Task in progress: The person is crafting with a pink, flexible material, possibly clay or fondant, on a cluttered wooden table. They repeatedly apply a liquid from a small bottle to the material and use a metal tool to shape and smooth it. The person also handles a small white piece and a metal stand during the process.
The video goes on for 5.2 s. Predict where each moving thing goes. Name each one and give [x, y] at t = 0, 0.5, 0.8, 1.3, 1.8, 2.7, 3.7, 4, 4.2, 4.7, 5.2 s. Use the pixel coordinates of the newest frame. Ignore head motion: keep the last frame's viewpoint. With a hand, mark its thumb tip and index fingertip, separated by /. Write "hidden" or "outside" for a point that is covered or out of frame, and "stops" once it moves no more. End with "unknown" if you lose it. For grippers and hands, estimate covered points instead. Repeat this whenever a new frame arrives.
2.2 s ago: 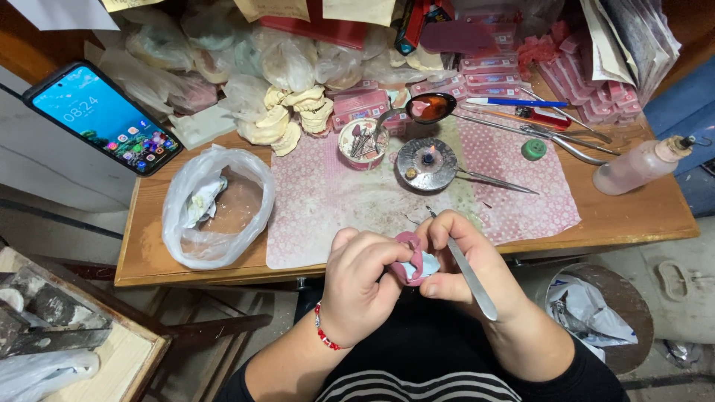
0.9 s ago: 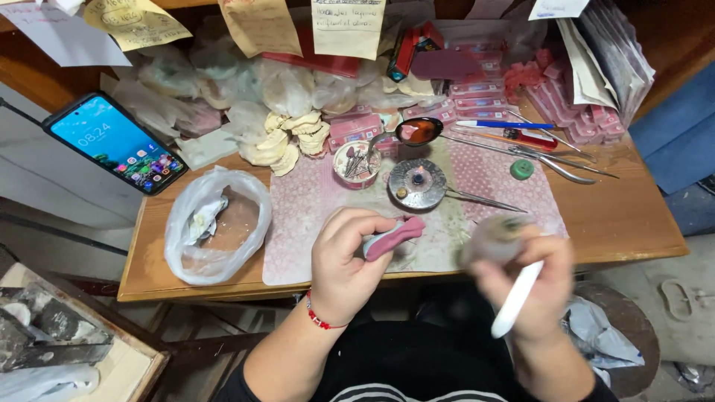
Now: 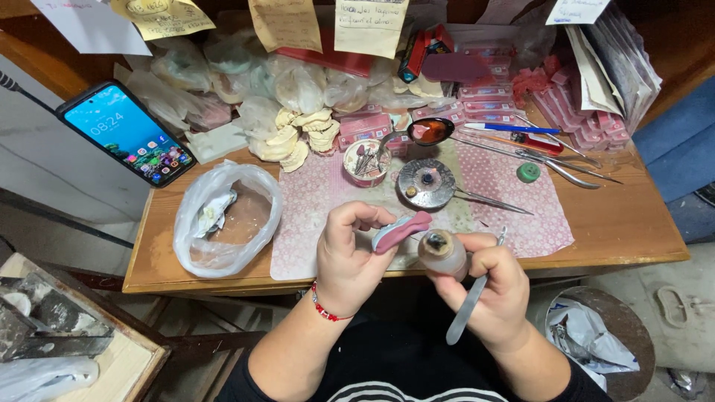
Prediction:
dental cast covered in pink wax: [400, 232] [391, 237] [386, 237] [398, 244] [391, 253] [396, 259] [397, 264] [397, 263] [395, 260] stops
metal scalpel tool: [475, 290] [557, 260] [619, 224] [609, 300] [492, 286] [494, 301] [486, 305] [486, 309] [487, 312] [477, 315] [469, 319]
translucent plastic torch bottle: [442, 252] [536, 218] [618, 189] [610, 186] stops
left hand: [399, 236]/[371, 214] [398, 239]/[390, 226] [396, 242]/[390, 228] [405, 244]/[409, 238] [388, 251]/[399, 239] [389, 260]/[400, 247] [405, 263]/[402, 251] [403, 261]/[400, 249] [401, 257]/[398, 249] [398, 261]/[392, 246] [398, 263]/[395, 248]
right hand: [436, 275]/[476, 278] [517, 236]/[564, 242] [592, 201]/[638, 208] [580, 259]/[559, 239] [448, 270]/[449, 253] [430, 284]/[449, 282] [433, 283]/[448, 288] [437, 286]/[451, 287] [439, 287]/[454, 290] [438, 291]/[449, 294] [437, 297]/[446, 299]

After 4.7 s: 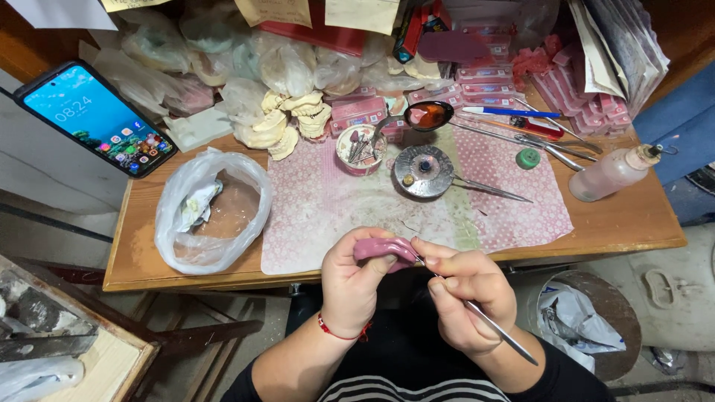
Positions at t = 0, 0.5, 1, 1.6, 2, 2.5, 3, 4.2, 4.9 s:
dental cast covered in pink wax: [387, 251] [388, 253] [393, 254] [410, 267] [409, 259] [402, 243] [398, 227] [403, 241] [409, 247]
metal scalpel tool: [478, 310] [469, 315] [509, 269] [496, 286] [573, 274] [594, 224] [482, 282] [611, 223] [529, 277]
translucent plastic torch bottle: [611, 174] [611, 174] [611, 174] [611, 174] [611, 174] [597, 180] [446, 242] [609, 186] [616, 180]
small pink wax trimming: hidden hidden hidden [434, 250] [424, 237] hidden hidden hidden hidden
left hand: [395, 254]/[388, 238] [395, 256]/[391, 240] [401, 256]/[399, 241] [421, 274]/[421, 257] [419, 267]/[409, 247] [405, 245]/[404, 225] [409, 242]/[392, 198] [404, 236]/[415, 231] [403, 240]/[413, 231]
right hand: [437, 286]/[449, 290] [436, 292]/[446, 295] [467, 241]/[448, 224] [455, 252]/[487, 264] [540, 233]/[565, 249] [572, 193]/[617, 204] [441, 269]/[484, 263] [587, 197]/[634, 204] [494, 261]/[485, 247]

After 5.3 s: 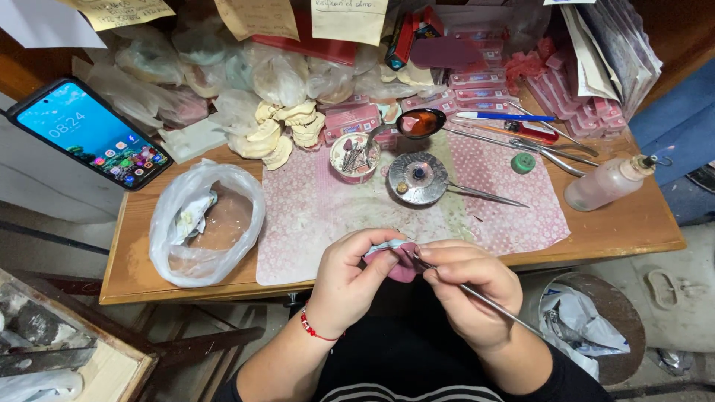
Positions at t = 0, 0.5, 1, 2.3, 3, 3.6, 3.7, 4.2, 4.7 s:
dental cast covered in pink wax: [394, 258] [394, 261] [395, 263] [389, 254] [402, 287] [466, 353] [464, 326] [451, 286] [456, 266]
metal scalpel tool: [478, 295] [470, 293] [469, 292] [459, 309] [541, 245] [611, 319] [710, 351] [662, 362] [674, 285]
small pink wax trimming: hidden hidden hidden hidden [411, 257] [537, 283] [604, 301] hidden hidden
left hand: [398, 253]/[402, 240] [397, 256]/[404, 244] [395, 259]/[403, 247] [385, 251]/[391, 237] [408, 284]/[419, 269] [481, 355]/[483, 354] [476, 323]/[481, 317] [457, 294]/[456, 268] [463, 271]/[460, 249]
right hand: [430, 279]/[441, 276] [425, 279]/[440, 280] [427, 279]/[441, 280] [423, 284]/[430, 286] [484, 253]/[489, 246] [559, 300]/[584, 316] [654, 321]/[686, 345] [652, 351]/[649, 348] [635, 247]/[677, 265]

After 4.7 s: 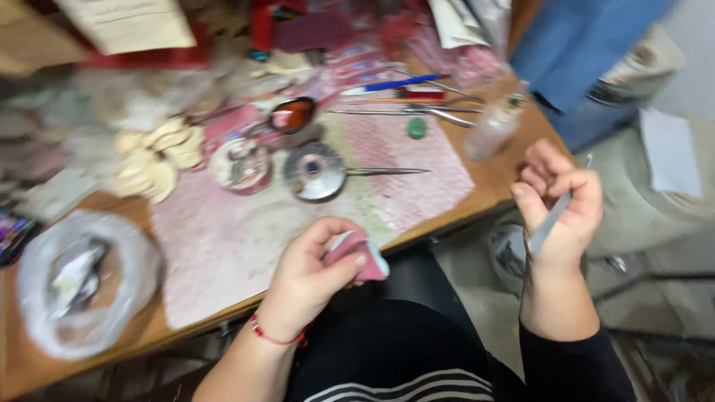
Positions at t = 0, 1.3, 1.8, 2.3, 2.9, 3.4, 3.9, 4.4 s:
dental cast covered in pink wax: [357, 256] [294, 242] [295, 245] [306, 272] [315, 266] [302, 290] [307, 268] [300, 271]
metal scalpel tool: [556, 212] [380, 270] [417, 260] [516, 172] [504, 256] [370, 312] [397, 295] [394, 290]
translucent plastic torch bottle: [495, 127] [341, 249] [382, 229] [499, 140] [471, 152] stops
left hand: [364, 259]/[360, 237] [308, 262]/[283, 219] [302, 264]/[294, 220] [315, 253]/[315, 251] [318, 260]/[319, 239] [303, 276]/[300, 259] [316, 265]/[284, 234] [313, 267]/[300, 253]
right hand: [519, 186]/[555, 192] [337, 277]/[374, 265] [378, 254]/[413, 240] [487, 153]/[524, 153] [511, 239]/[472, 196] [354, 335]/[347, 300] [374, 284]/[354, 243] [355, 281]/[354, 279]

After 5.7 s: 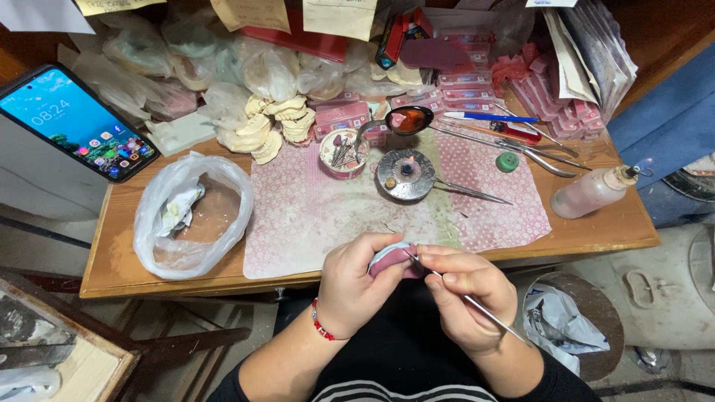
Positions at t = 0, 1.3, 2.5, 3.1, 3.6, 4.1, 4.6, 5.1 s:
dental cast covered in pink wax: [395, 261] [396, 267] [404, 267] [389, 272] [394, 262] [401, 232] stops
metal scalpel tool: [467, 297] [460, 307] [464, 296] [643, 343] [597, 229] [496, 289] [472, 293] [473, 291]
translucent plastic torch bottle: [591, 192] [591, 192] [591, 192] [591, 192] [595, 193] [464, 255] [438, 258] [440, 256]
left hand: [405, 261]/[396, 239] [399, 256]/[401, 241] [412, 267]/[405, 247] [393, 256]/[389, 247] [379, 239]/[394, 232] [394, 255]/[390, 209] [395, 263]/[386, 216] [396, 262]/[386, 217]
right hand: [433, 283]/[447, 284] [426, 284]/[438, 291] [425, 272]/[449, 284] [645, 327]/[652, 322] [559, 207]/[612, 211] [447, 283]/[489, 268] [427, 285]/[469, 279] [433, 279]/[470, 277]

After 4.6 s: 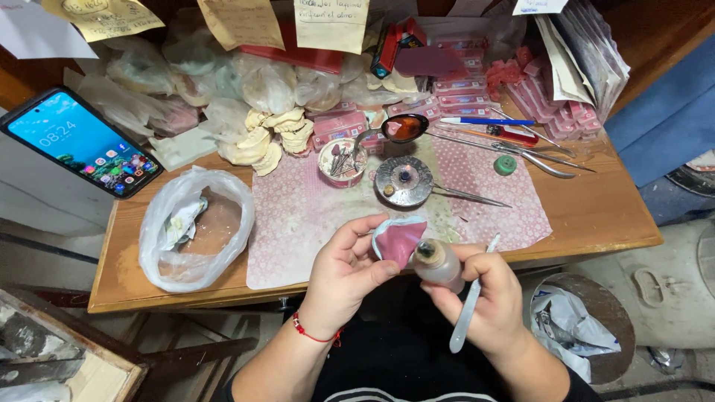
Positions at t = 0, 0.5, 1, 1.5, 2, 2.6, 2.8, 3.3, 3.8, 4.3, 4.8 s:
dental cast covered in pink wax: [398, 240] [397, 240] [401, 242] [403, 244] [404, 244] [406, 263] [401, 265] stops
metal scalpel tool: [474, 295] [474, 293] [480, 293] [496, 293] [494, 294] [599, 225] [645, 301] [474, 295] [465, 301] [464, 299] [457, 303]
translucent plastic torch bottle: [437, 261] [439, 259] [445, 260] [460, 260] [460, 258] [589, 190] stops
left hand: [396, 267]/[385, 221] [397, 267]/[386, 222] [400, 271]/[388, 225] [399, 270]/[391, 224] [401, 269]/[394, 225] [392, 256]/[402, 237] stops
right hand: [429, 289]/[470, 282] [434, 282]/[471, 279] [439, 280]/[475, 283] [452, 279]/[491, 281] [450, 280]/[487, 280] [561, 201]/[615, 204] [671, 277]/[654, 238] [441, 280]/[455, 266] [430, 279]/[436, 273] [425, 277]/[439, 280] [420, 280]/[439, 289]

